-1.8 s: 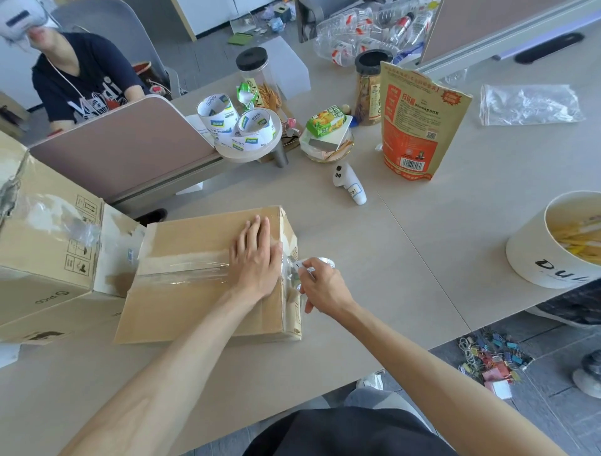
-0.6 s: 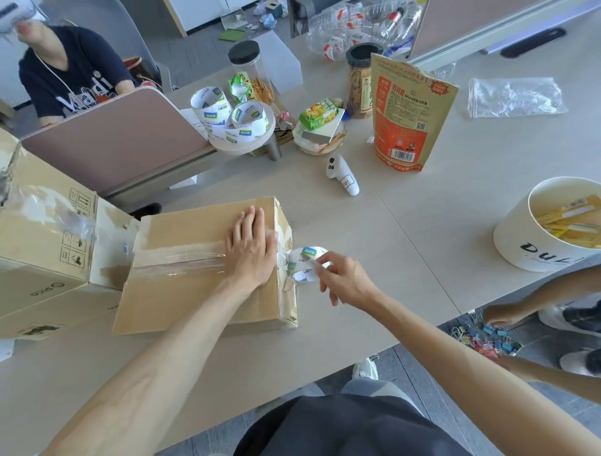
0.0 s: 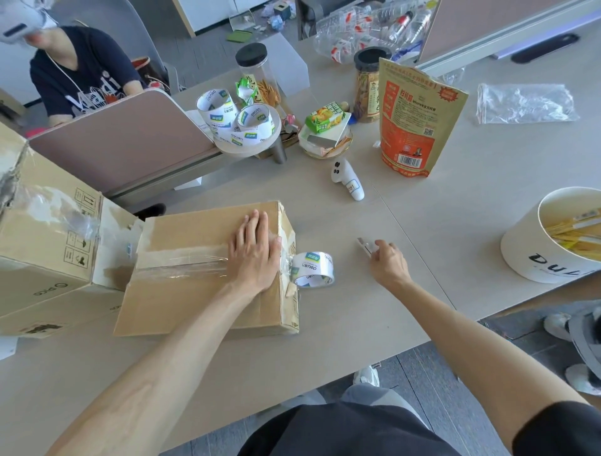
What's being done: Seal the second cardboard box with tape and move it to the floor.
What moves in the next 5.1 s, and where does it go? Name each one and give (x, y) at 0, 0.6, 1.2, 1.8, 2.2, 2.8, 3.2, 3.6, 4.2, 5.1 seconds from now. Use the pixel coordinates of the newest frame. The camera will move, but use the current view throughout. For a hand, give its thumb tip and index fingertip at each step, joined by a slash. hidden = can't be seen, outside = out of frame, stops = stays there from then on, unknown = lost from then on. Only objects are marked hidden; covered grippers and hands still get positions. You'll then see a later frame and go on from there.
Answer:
roll of clear packing tape: (313, 269) (314, 269) (314, 268) (333, 266) (350, 243) (224, 215) (138, 170) (108, 118) (166, 139) (178, 144)
silver utility knife: (368, 248) (383, 252) stops
left hand: (276, 238)/(261, 218) (277, 237)/(262, 216) (277, 237)/(262, 216) (285, 264)/(260, 211) (286, 255)/(259, 211) (222, 200)/(219, 200) (144, 146)/(147, 154) (114, 97)/(115, 105) (134, 80)/(128, 84) (141, 79)/(140, 86)
right hand: (379, 254)/(377, 246) (303, 255)/(300, 259) (293, 259)/(294, 259) (317, 256)/(317, 257) (338, 222)/(338, 227) (227, 187)/(227, 189) (150, 156)/(130, 108) (114, 104)/(125, 87) (163, 113)/(185, 107) (168, 128)/(188, 123)

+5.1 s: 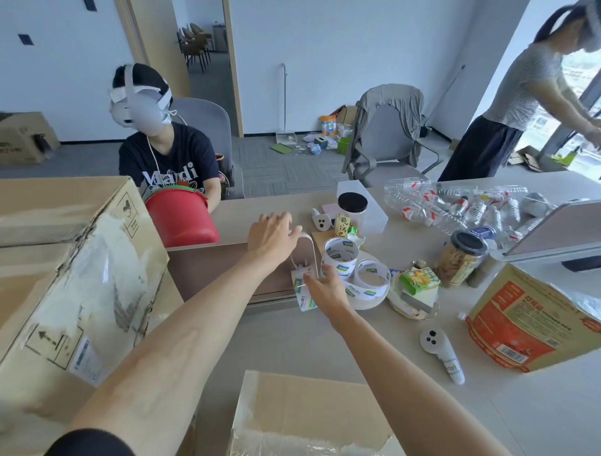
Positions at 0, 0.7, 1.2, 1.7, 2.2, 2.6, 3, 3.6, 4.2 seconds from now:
taped brown cardboard box: (315, 423) (315, 423) (315, 423) outside outside outside outside hidden hidden
left hand: (297, 224)/(286, 224) (294, 346)/(295, 328) outside outside outside outside unknown
right hand: (307, 274)/(317, 268) (374, 336)/(369, 311) outside outside outside outside outside unknown

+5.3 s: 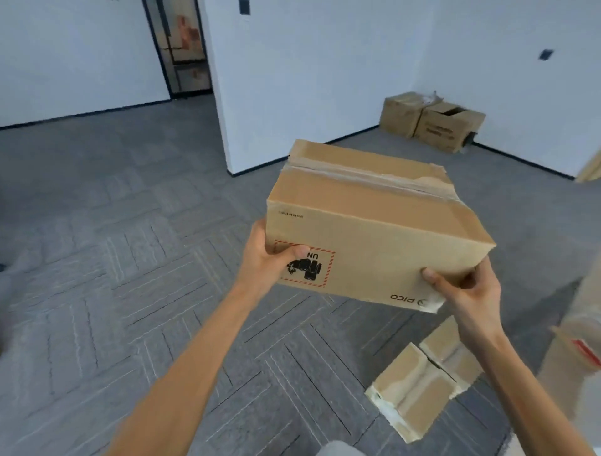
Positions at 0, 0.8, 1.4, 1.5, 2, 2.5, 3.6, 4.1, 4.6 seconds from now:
taped brown cardboard box: (374, 226) (474, 181) (475, 203) (463, 215) (438, 265) (421, 352) (415, 362) (413, 359) (422, 364)
left hand: (308, 249)/(284, 221) (428, 182)/(429, 169) (457, 192)/(475, 197) (450, 198)/(472, 204) (434, 249)/(461, 259) (419, 333)/(437, 333) (408, 339)/(425, 341) (408, 337)/(423, 340) (409, 291)/(419, 300)
right hand: (425, 270)/(452, 241) (488, 224)/(521, 221) (447, 212)/(474, 223) (433, 227)/(455, 239) (403, 276)/(414, 286) (395, 359)/(401, 373) (382, 368)/(388, 386) (383, 363)/(389, 381) (369, 316)/(373, 331)

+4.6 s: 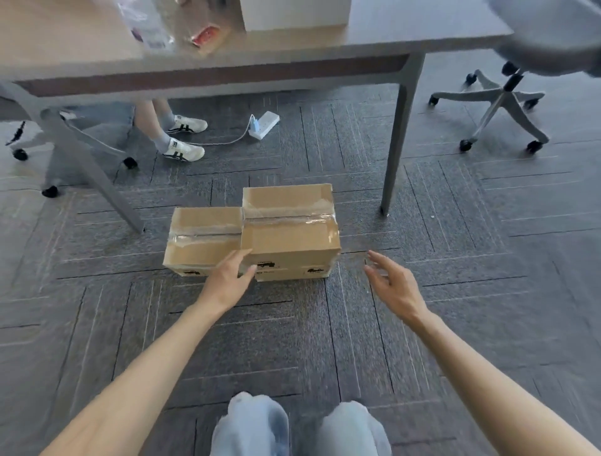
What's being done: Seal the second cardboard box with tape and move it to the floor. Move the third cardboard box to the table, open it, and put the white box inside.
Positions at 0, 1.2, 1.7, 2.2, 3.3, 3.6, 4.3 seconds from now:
left hand: (256, 265)/(252, 248) outside outside outside outside outside outside
right hand: (366, 270)/(370, 251) outside outside outside outside outside outside

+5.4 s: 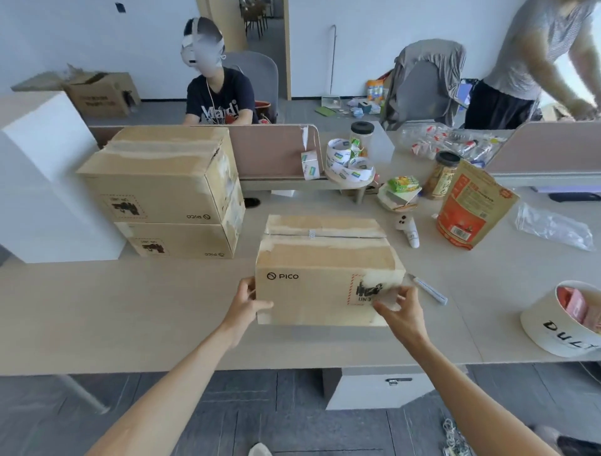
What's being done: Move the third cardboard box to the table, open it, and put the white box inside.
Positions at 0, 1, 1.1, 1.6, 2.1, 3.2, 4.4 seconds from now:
brown PICO cardboard box with loose flaps: (329, 273) (315, 282) (315, 282) (315, 289) (314, 294) (319, 297) (312, 277)
left hand: (273, 307)/(263, 286) (255, 291)/(267, 294) (262, 306)/(271, 306) (280, 336)/(280, 314) (296, 300)/(292, 281) (300, 266)/(307, 262) (248, 242)/(257, 236)
right hand: (372, 303)/(392, 295) (380, 269)/(373, 276) (371, 280)/(365, 281) (363, 332)/(363, 318) (355, 299)/(352, 283) (334, 242)/(344, 219) (380, 241)/(371, 232)

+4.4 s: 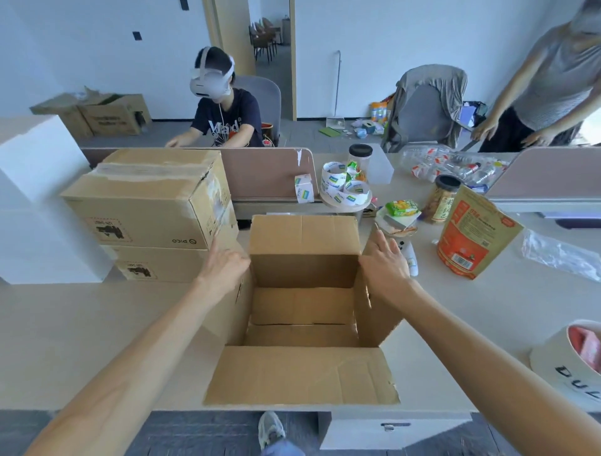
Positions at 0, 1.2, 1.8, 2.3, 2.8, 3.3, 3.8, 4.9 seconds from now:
brown PICO cardboard box with loose flaps: (304, 306) (307, 286) stops
white box: (33, 165) (33, 165) (33, 165) (33, 165) (37, 172) (40, 171) (6, 144) (312, 291)
left hand: (230, 270)/(241, 264) (177, 344)/(187, 332) outside outside outside outside outside (157, 296)/(168, 244)
right hand: (371, 273)/(363, 262) (261, 324)/(260, 305) outside outside outside outside outside (209, 420)/(300, 394)

